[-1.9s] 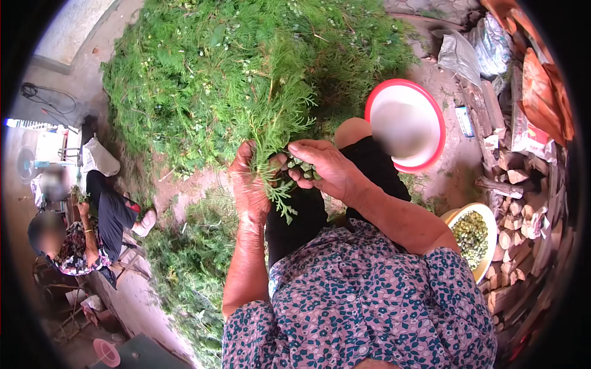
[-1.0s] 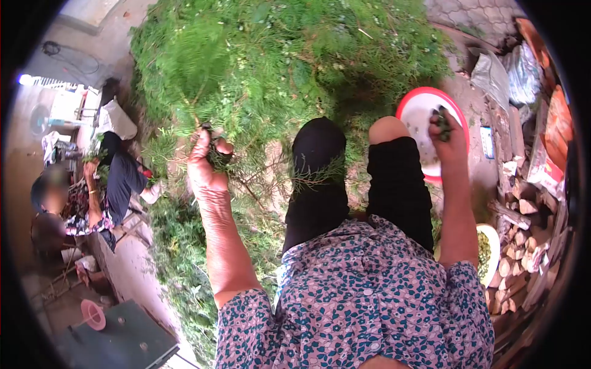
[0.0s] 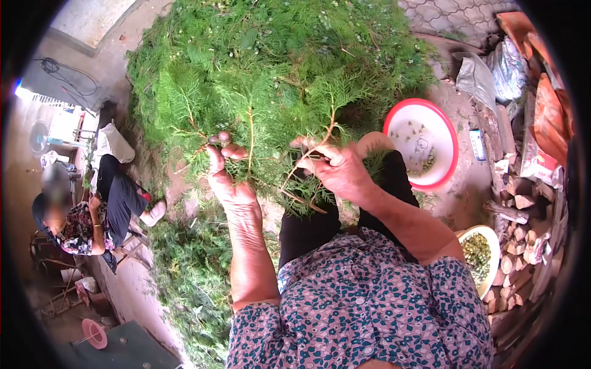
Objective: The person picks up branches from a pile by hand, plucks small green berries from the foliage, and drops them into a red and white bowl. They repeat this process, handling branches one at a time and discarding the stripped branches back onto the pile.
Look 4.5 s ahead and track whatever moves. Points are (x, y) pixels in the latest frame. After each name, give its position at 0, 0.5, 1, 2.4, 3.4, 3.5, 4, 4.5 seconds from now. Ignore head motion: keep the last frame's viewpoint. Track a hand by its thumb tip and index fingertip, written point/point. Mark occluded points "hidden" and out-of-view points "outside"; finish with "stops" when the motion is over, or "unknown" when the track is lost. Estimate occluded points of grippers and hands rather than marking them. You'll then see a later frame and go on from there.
green cypress branch with forked stem: (259, 138) (274, 143) (283, 148) (184, 153) (159, 260) (151, 303) hidden hidden
left hand: (206, 149)/(214, 138) (253, 182)/(247, 137) (235, 145)/(248, 132) (152, 169)/(159, 155) (158, 276)/(155, 278) (153, 327)/(154, 329) (208, 298)/(209, 301) (217, 107)/(217, 102)
right hand: (302, 161)/(295, 143) (295, 159)/(300, 142) (316, 153)/(313, 147) (405, 110)/(400, 104) (367, 124)/(361, 117) (371, 124)/(365, 117) (383, 116)/(376, 115) (405, 117)/(400, 130)

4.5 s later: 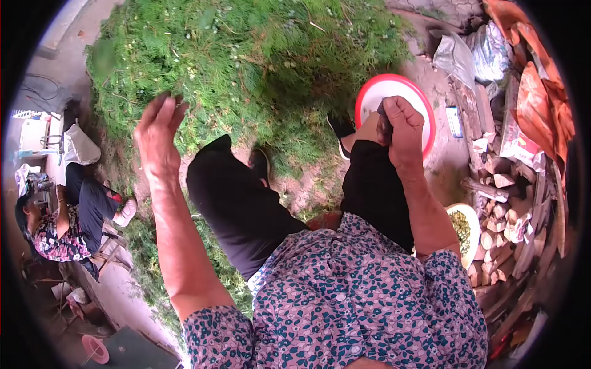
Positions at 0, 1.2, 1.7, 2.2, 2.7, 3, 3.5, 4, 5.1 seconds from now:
left hand: (168, 100)/(168, 93) (164, 102)/(172, 95) (152, 105)/(159, 102) (157, 104)/(161, 100) (153, 100)/(159, 97) (162, 98)/(171, 92) (169, 90)/(177, 82) (169, 94)/(173, 87) (163, 103)/(168, 95)
right hand: (388, 99)/(383, 113) (293, 211)/(289, 212) (300, 209)/(295, 204) (295, 215)/(298, 214) (303, 220)/(301, 222) (307, 198)/(306, 195) (293, 181)/(297, 180) (281, 172)/(275, 169) (285, 153)/(281, 147)

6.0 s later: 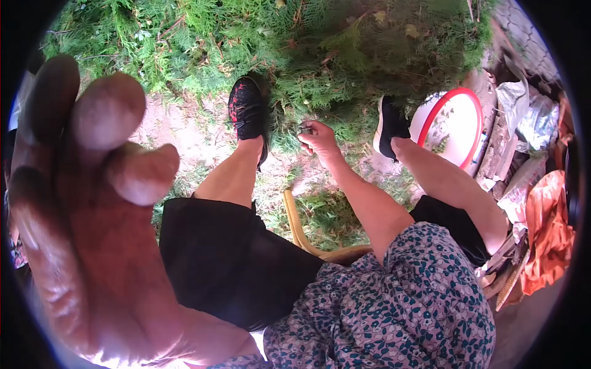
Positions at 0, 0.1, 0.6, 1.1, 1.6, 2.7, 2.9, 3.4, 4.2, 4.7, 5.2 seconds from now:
handful of small green berries: (305, 132) (311, 139) (330, 131) (332, 113) (307, 99) (297, 110) (296, 111) (454, 124) hidden hidden hidden
left hand: (35, 197)/(64, 87) (28, 198)/(63, 79) (151, 31)/outside (102, 52)/outside (69, 124)/(153, 8) (49, 254)/(72, 113) unknown
right hand: (298, 136)/(300, 126) (307, 137)/(307, 128) (341, 126)/(329, 111) (336, 108)/(333, 96) (302, 104)/(309, 93) (279, 101)/(279, 90) (288, 117)/(291, 109) (453, 115)/(460, 125) (309, 131)/(308, 130) (303, 140)/(299, 135) (434, 123)/(442, 115)

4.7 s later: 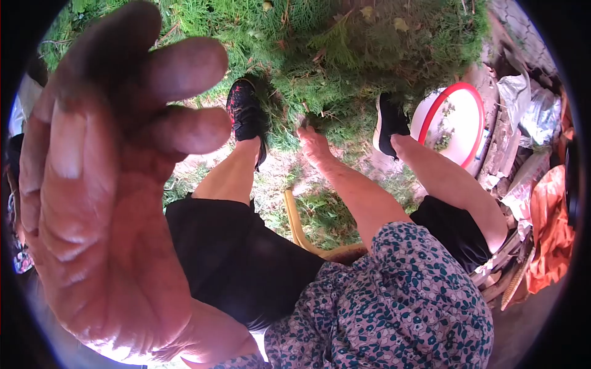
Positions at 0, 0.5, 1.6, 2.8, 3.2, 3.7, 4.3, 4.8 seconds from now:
green cypress sprig with berries: (337, 39) (337, 39) (337, 39) (337, 39) (337, 39) (337, 39) (337, 39) (335, 57)
left hand: (43, 149)/(109, 45) (64, 105)/(127, 20) (93, 75)/(155, 10) (45, 168)/(84, 68) (39, 147)/(101, 44) (70, 84)/(133, 7) (83, 53)/(136, 6) unknown
right hand: (302, 140)/(298, 135) (433, 119)/(440, 111) (322, 164)/(318, 151) (325, 120)/(323, 112) (325, 123)/(325, 114) (445, 123)/(461, 119) (308, 135)/(302, 131) (321, 77)/(317, 79)

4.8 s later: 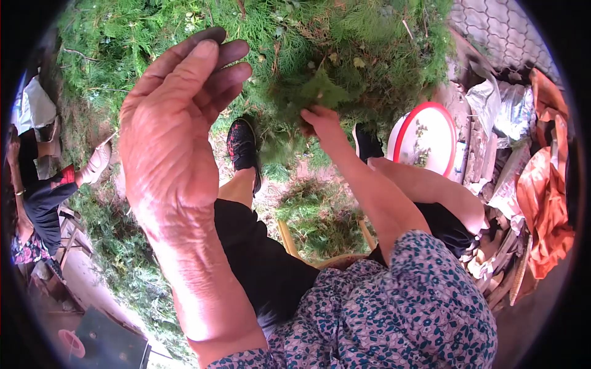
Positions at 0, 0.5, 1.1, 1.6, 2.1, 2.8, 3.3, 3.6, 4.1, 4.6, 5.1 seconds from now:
green cypress sprig with berries: (312, 94) (406, 125) (497, 118) (467, 113) (428, 67) (442, 69) (409, 51) (427, 48) (411, 45) (405, 39) (431, 42)
handful of small green berries: hidden hidden hidden hidden hidden hidden hidden hidden (466, 32) (460, 37) (454, 42)
left hand: (199, 45)/(212, 38) (260, 32)/(267, 27) (374, 33)/(352, 11) (406, 56)/(366, 29) (365, 23)/(328, 20) (380, 62)/(365, 41) (356, 32)/(324, 29) (379, 42)/(350, 30) (346, 22)/(339, 27) (356, 29)/(337, 28) (388, 47)/(365, 43)
right hand: (304, 112)/(301, 114) (399, 118)/(394, 112) (486, 112)/(467, 73) (399, 91)/(369, 98) (490, 41)/(482, 30) (410, 36)/(391, 37) (454, 37)/(438, 20) (402, 53)/(401, 41) (475, 32)/(467, 18) (381, 61)/(387, 42) (400, 48)/(399, 46)

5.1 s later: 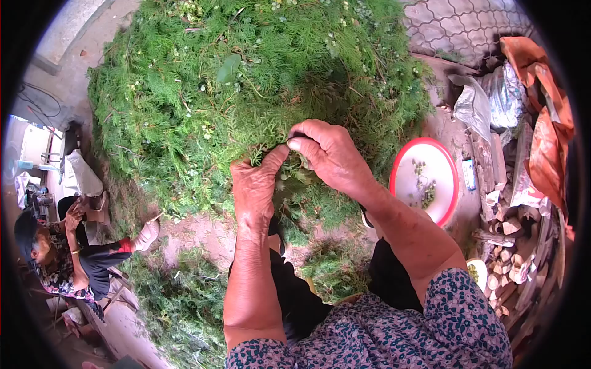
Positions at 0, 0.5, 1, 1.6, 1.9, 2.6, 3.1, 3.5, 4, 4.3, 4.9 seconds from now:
green cypress sprig with berries: (282, 146) (287, 142) (296, 122) (331, 101) (301, 117) (290, 130) (291, 130) (295, 130) (290, 132) (290, 133) (286, 137)
handful of small green berries: (318, 122) (316, 128) hidden hidden hidden hidden hidden hidden (329, 123) (317, 141) (308, 147)
left hand: (285, 148)/(280, 148) (265, 139)/(260, 139) (248, 141)/(263, 132) (281, 143)/(275, 147) (300, 157)/(287, 138) (295, 151)/(279, 168) (294, 150)/(290, 153) (300, 151)/(292, 159) (295, 151)/(285, 168) (298, 157)/(289, 173) (296, 162)/(294, 166)
right hand: (293, 144)/(297, 141) (317, 111)/(310, 120) (302, 141)/(302, 145) (342, 102)/(343, 110) (317, 131)/(318, 138) (312, 130)/(312, 127) (313, 130)/(313, 120) (315, 128)/(317, 120) (336, 106)/(328, 106) (298, 147)/(300, 133) (304, 141)/(300, 141)

